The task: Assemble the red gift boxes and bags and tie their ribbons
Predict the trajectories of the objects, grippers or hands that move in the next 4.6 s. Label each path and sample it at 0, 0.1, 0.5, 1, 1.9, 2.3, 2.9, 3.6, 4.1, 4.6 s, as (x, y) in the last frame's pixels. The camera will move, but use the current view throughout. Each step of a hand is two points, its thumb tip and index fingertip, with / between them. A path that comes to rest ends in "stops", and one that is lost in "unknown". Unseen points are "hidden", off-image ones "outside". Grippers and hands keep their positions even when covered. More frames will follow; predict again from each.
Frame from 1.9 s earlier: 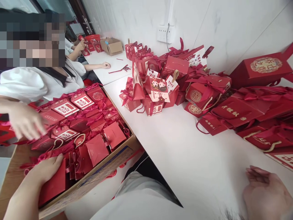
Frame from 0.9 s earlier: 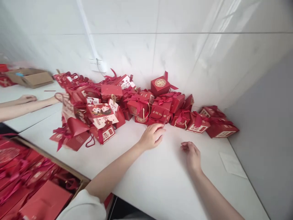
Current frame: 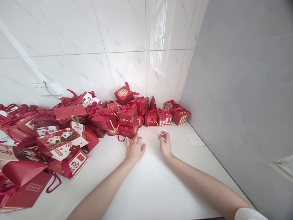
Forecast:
plain red triangular gift box with gold handle: (153, 103) (153, 103) (152, 103) (156, 98) (146, 141) (150, 146) stops
red gift box with cartoon couple print: (62, 144) (62, 144) (62, 144) (62, 144) (62, 144) (62, 144) (62, 144) (49, 151) (45, 150) (49, 152)
left hand: (144, 144)/(143, 139) (144, 145)/(142, 139) (144, 146)/(142, 139) (144, 147)/(142, 139) (142, 145)/(138, 132) (144, 149)/(144, 139) (91, 155)/(94, 157) (60, 153)/(71, 156) (48, 157)/(58, 160) (31, 162)/(45, 157)
right hand: (160, 135)/(161, 133) (158, 132)/(159, 129) (155, 102)/(156, 99) (162, 93)/(161, 95) (151, 129)/(150, 129) (152, 132)/(152, 123) (152, 144)/(152, 138) stops

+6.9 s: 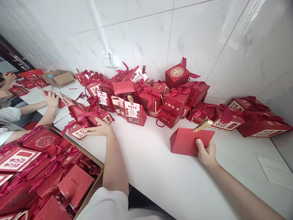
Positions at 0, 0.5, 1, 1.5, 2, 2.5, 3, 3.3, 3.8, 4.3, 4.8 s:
plain red triangular gift box with gold handle: (191, 142) (190, 142) (189, 141) (189, 140) (189, 140) (182, 130) (186, 132) (184, 133) (184, 132) (175, 123) (176, 123)
red gift box with cartoon couple print: (119, 106) (119, 106) (119, 106) (114, 101) (111, 98) (112, 94) stops
red window gift box with white card and gold handle: (135, 113) (135, 113) (135, 110) (130, 104) (124, 102) (127, 102) stops
red double-happiness box with cord handle: (103, 117) (103, 111) stops
red double-happiness box with ribbon bow: (80, 129) (82, 121) (85, 119) stops
left hand: (97, 119)/(81, 130) (101, 112)/(90, 117) (150, 114)/(128, 102) (137, 110)/(122, 105) (134, 106)/(118, 103) (175, 127)/(175, 119) (173, 128)/(174, 122) (172, 128)/(174, 123) (173, 126)/(175, 122) (165, 120)/(168, 119) (165, 119)/(168, 120)
right hand: (196, 139)/(198, 135) (195, 139)/(197, 135) (195, 138)/(196, 134) (195, 137)/(196, 133) (195, 136)/(195, 132) (193, 133)/(186, 126) (196, 112)/(193, 115) (191, 120)/(188, 116) (198, 112)/(192, 118) unknown

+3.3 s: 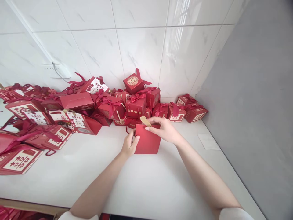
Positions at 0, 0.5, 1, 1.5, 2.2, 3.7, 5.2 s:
plain red triangular gift box with gold handle: (147, 139) (147, 138) (142, 131) (142, 130) (144, 133) (149, 135) (155, 126)
left hand: (138, 137)/(140, 131) (138, 135)/(141, 130) (131, 131)/(136, 128) (131, 130)/(136, 129) (133, 130)/(136, 128) (141, 134)/(146, 133) (141, 136)/(145, 129)
right hand: (147, 127)/(146, 123) (151, 119)/(150, 124) unknown

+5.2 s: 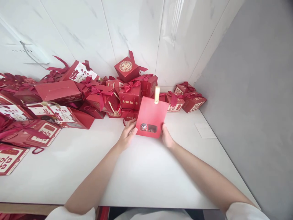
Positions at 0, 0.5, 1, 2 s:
plain red triangular gift box with gold handle: (152, 117) (149, 118) (149, 118) (155, 123)
right hand: (165, 121)/(153, 118) (159, 122)/(154, 118) (158, 121)/(154, 119) (162, 121)/(156, 137)

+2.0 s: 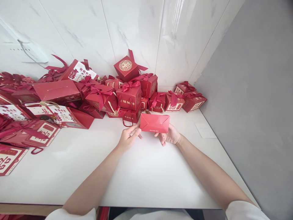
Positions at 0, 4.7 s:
right hand: (162, 121)/(156, 137) (163, 138)/(157, 137)

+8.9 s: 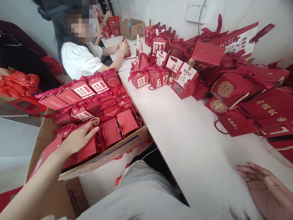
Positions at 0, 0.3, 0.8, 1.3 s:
plain red triangular gift box with gold handle: (86, 149) (93, 145) (96, 142) hidden
left hand: (97, 127)/(98, 120) (101, 125)/(101, 121) (168, 140)/(179, 132) (245, 125)/(262, 114)

